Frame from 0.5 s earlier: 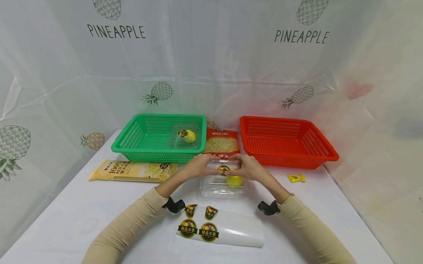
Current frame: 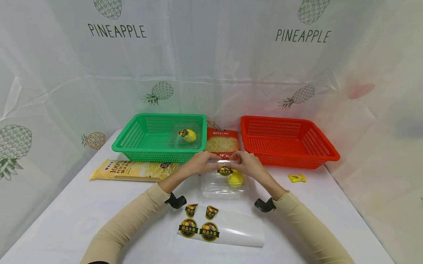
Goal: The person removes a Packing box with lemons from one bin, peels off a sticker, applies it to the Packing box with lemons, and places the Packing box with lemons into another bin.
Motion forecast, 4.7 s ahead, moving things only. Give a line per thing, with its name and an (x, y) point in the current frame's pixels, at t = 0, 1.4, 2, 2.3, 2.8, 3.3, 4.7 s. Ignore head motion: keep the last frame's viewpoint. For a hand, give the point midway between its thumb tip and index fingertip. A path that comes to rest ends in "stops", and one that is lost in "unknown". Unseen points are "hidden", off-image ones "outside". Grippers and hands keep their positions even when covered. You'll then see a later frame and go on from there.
clear plastic box with lemon and sticker: (224, 178) (225, 179) (224, 179) (224, 179) (224, 179) (224, 173) (189, 146)
left hand: (223, 165) (210, 165) (203, 168) (202, 167) (202, 168) (201, 161) (163, 135)
right hand: (229, 166) (241, 171) (245, 174) (246, 174) (245, 174) (247, 170) (209, 135)

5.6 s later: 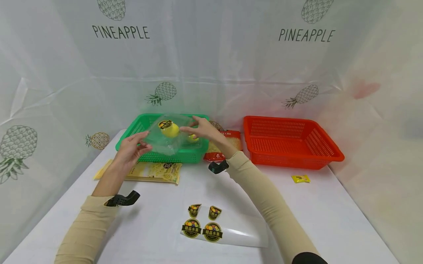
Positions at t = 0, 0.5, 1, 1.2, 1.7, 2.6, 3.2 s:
clear plastic box with lemon and sticker: (169, 133) (158, 131) (156, 131) (156, 131) (156, 133) (157, 137) hidden
left hand: (145, 132) (139, 129) (137, 127) (138, 127) (137, 129) (140, 140) unknown
right hand: (186, 121) (169, 132) (165, 132) (165, 132) (165, 137) (166, 140) unknown

